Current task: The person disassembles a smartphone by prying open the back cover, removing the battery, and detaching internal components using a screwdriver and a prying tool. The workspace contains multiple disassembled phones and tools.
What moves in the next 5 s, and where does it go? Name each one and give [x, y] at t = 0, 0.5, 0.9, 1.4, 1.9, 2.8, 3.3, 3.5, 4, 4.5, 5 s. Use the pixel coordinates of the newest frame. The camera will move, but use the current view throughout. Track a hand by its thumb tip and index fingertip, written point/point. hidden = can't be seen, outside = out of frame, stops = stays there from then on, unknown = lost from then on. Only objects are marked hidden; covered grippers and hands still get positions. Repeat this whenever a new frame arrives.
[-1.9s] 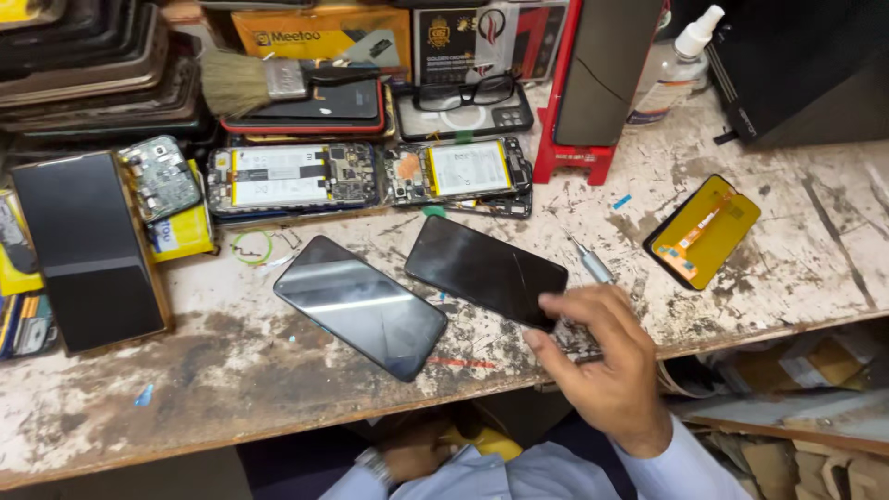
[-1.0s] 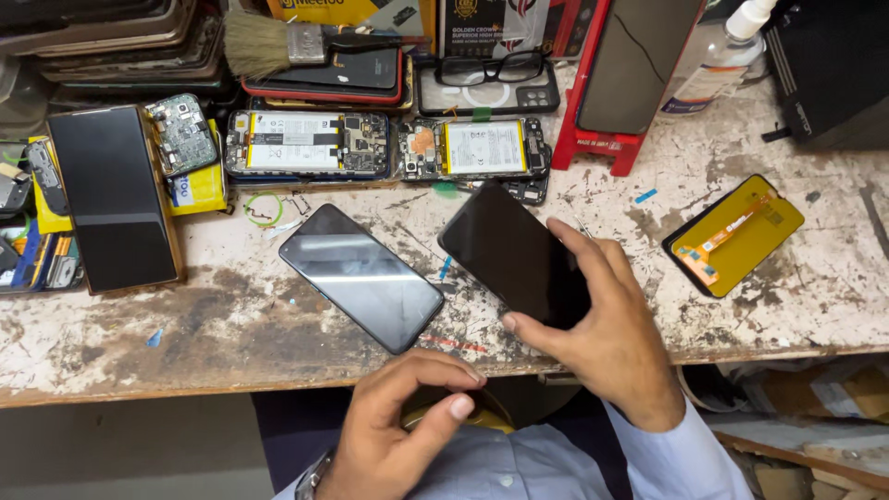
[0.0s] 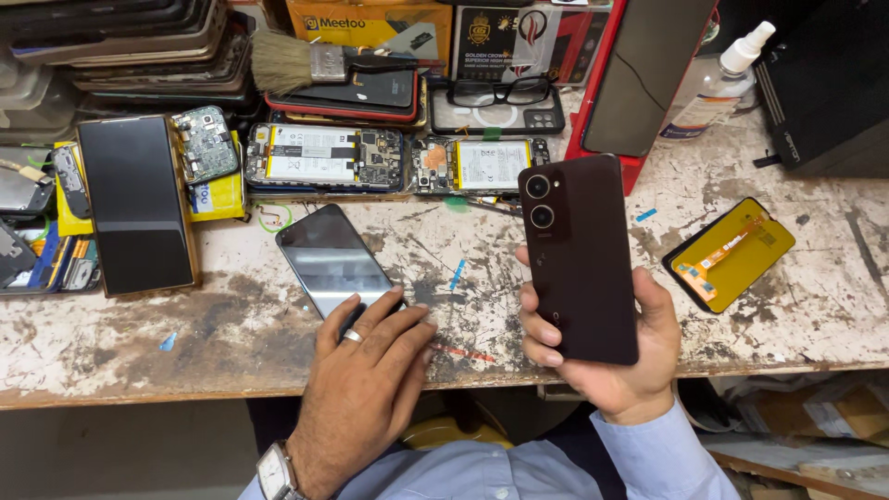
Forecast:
dark maroon smartphone: [581, 260] [445, 302] [442, 173] [451, 150] stops
black smartphone with glossy grey screen: [338, 269] [295, 280] [295, 280] [295, 280] [295, 280] [406, 303] [329, 295] [344, 318] [385, 303] [383, 301] [381, 317]
left hand: [425, 361]/[430, 327] [424, 327]/[433, 330] [411, 181]/[432, 193] [432, 149]/[442, 167] [377, 193]/[395, 182] [380, 337]/[347, 283] [308, 293]/[290, 233] [333, 264]/[363, 234] [376, 250]/[410, 221] [369, 245]/[408, 221] [348, 244]/[447, 221]
right hand: [649, 271]/[526, 250] [457, 367]/[478, 250] [496, 334]/[554, 244] [507, 343]/[544, 268] [487, 347]/[505, 289] [416, 326]/[420, 245] [444, 332]/[438, 236] [425, 388]/[415, 302] [423, 408]/[432, 335] [423, 409]/[429, 341] [402, 427]/[398, 376]

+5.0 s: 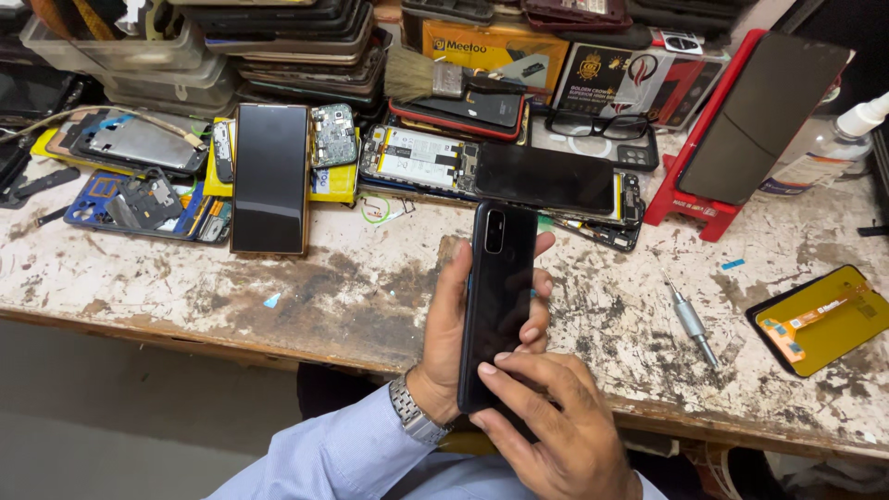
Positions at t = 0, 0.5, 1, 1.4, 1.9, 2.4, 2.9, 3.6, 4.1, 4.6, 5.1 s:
black smartphone with glossy grey screen: [497, 308] [433, 250] [419, 253] [426, 258] [390, 253] stops
blue smartphone with cracked screen: [763, 119] [763, 119] [766, 119] [785, 129] [575, 317] [565, 319] [584, 259] [520, 265] [529, 281] [411, 246] [559, 302]
left hand: [458, 243]/[548, 238] [460, 297]/[439, 192] [428, 292]/[429, 204] [455, 303]/[439, 204] [606, 355]/[584, 238] [587, 356]/[592, 256] [563, 283]/[505, 180] [540, 290]/[527, 229] [532, 305]/[515, 248] [419, 290]/[408, 233] outside
right hand: [476, 423]/[485, 371] [687, 306]/[718, 264] [756, 133]/[861, 32] [815, 99]/[877, 49] [612, 316]/[625, 259] [611, 325]/[612, 267] [619, 342]/[648, 331] [545, 357]/[572, 325] [566, 344]/[576, 313] [471, 294]/[470, 266] [598, 337]/[606, 316]

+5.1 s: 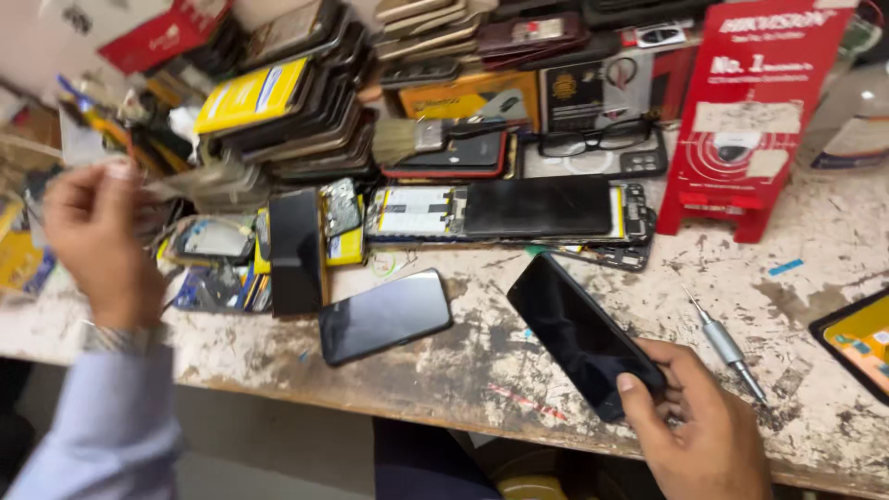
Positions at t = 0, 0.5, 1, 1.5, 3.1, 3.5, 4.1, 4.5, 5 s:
blue smartphone with cracked screen: [585, 335] [586, 330] [586, 331] [605, 339] [611, 334] [634, 325] [566, 327] [611, 342] [560, 308]
thin flat metal prying tool: hidden hidden hidden hidden hidden hidden hidden [709, 326] [668, 395]
left hand: [121, 172]/[118, 179] [129, 79]/[117, 73] [128, 103]/[113, 87] [128, 112]/[115, 99] [101, 47]/[104, 50] unknown
right hand: [621, 377]/[635, 349] [617, 371]/[632, 337] [624, 371]/[633, 346] [661, 385]/[671, 354] [655, 372]/[667, 341] [688, 386]/[702, 355] [649, 412]/[668, 390] [665, 336]/[668, 303] [687, 404]/[663, 386]

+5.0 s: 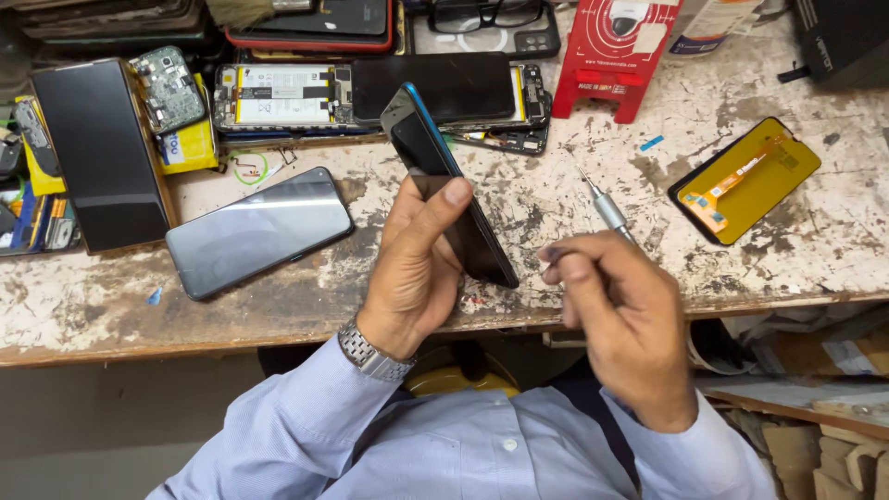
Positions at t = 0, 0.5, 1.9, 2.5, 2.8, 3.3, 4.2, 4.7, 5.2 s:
blue smartphone with cracked screen: [450, 186] [441, 189] [420, 190] [430, 179] [436, 175] [453, 179] [439, 176] [433, 180] [434, 183]
thin flat metal prying tool: [554, 256] [521, 257] [497, 255] [527, 223] [544, 218] [529, 215] [538, 217] [556, 215] [582, 165]
small SIM card tray: hidden hidden hidden hidden hidden hidden [480, 240] [490, 241] [539, 196]
left hand: [455, 185]/[452, 183] [434, 185]/[446, 186] [448, 194]/[431, 164] [460, 183]/[441, 167] [464, 190]/[438, 165] [472, 189]/[453, 161] [457, 180]/[435, 150] [450, 179]/[432, 153] [450, 185]/[434, 158]
right hand: [571, 260]/[550, 249] [527, 266]/[530, 242] [507, 260]/[505, 253] [527, 240]/[521, 226] [499, 246]/[506, 241] [505, 252]/[511, 247] [498, 241]/[488, 233] [504, 240]/[494, 230] [550, 198]/[555, 191]

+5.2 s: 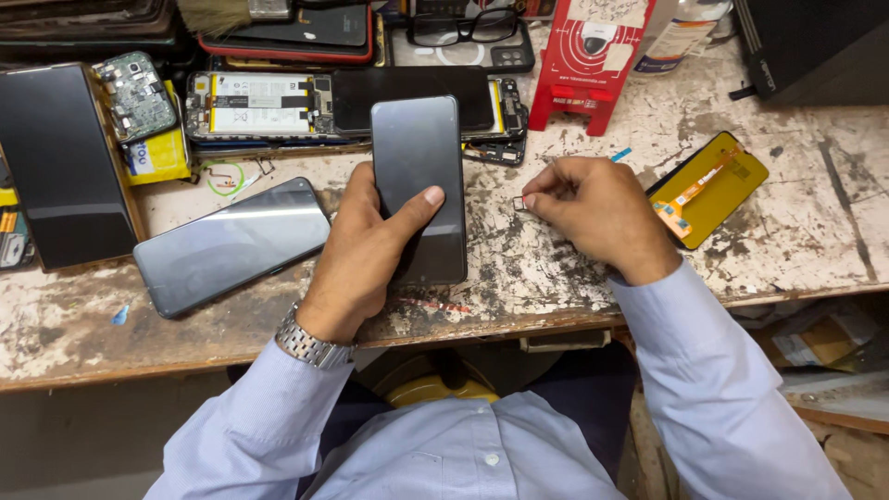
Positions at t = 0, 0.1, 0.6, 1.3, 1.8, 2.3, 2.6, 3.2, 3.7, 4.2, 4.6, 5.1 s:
blue smartphone with cracked screen: [418, 190] [421, 188] [416, 194] [406, 193] [399, 202] [411, 194] [407, 194] [399, 201] [389, 196] [392, 204] [398, 205] [390, 217]
thin flat metal prying tool: [558, 174] [557, 169] [539, 197] [505, 252] [511, 250] [517, 247] [508, 246] [538, 283] [546, 291] [542, 294] [538, 297] [534, 300]
left hand: [435, 192]/[418, 166] [436, 191]/[424, 167] [422, 181]/[423, 155] [426, 195]/[406, 152] [437, 204]/[411, 176] [425, 193]/[401, 154] [427, 191]/[399, 154] [431, 206]/[396, 174] [405, 195]/[378, 155] [426, 210]/[402, 183] [417, 199]/[406, 174] [370, 175]/[353, 156]
right hand: [529, 205]/[533, 198] [528, 198]/[534, 189] [560, 183]/[548, 173] [515, 256]/[514, 243] [505, 252]/[512, 237] [528, 252]/[524, 239] [518, 250]/[516, 241] [509, 249]/[516, 237] [510, 256]/[516, 242] [503, 248]/[509, 235] [500, 238]/[506, 230] [498, 261]/[504, 249]

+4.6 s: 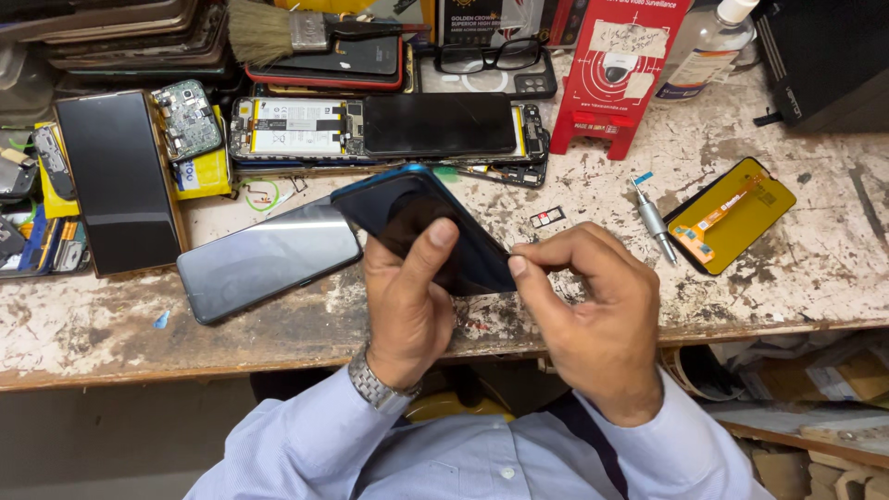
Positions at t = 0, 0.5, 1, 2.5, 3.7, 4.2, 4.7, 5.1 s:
blue smartphone with cracked screen: [424, 231] [416, 242] [430, 252] [450, 262] [440, 258] [441, 251] [430, 235] [435, 233]
thin flat metal prying tool: [557, 324] [553, 326] [560, 303] [554, 319] hidden [501, 239] [509, 232] [555, 250]
left hand: [441, 226]/[432, 203] [399, 203]/[383, 185] [428, 222]/[407, 207] [467, 235]/[440, 220] [459, 230]/[420, 231] [468, 237]/[428, 230] [473, 248]/[435, 236] [480, 247]/[439, 238]
right hand: [520, 265]/[526, 257] [518, 287]/[524, 276] [518, 273]/[521, 260] [529, 283]/[539, 272] [509, 249]/[516, 240] [508, 248]/[513, 239] [524, 237]/[530, 224] [516, 239]/[522, 224]

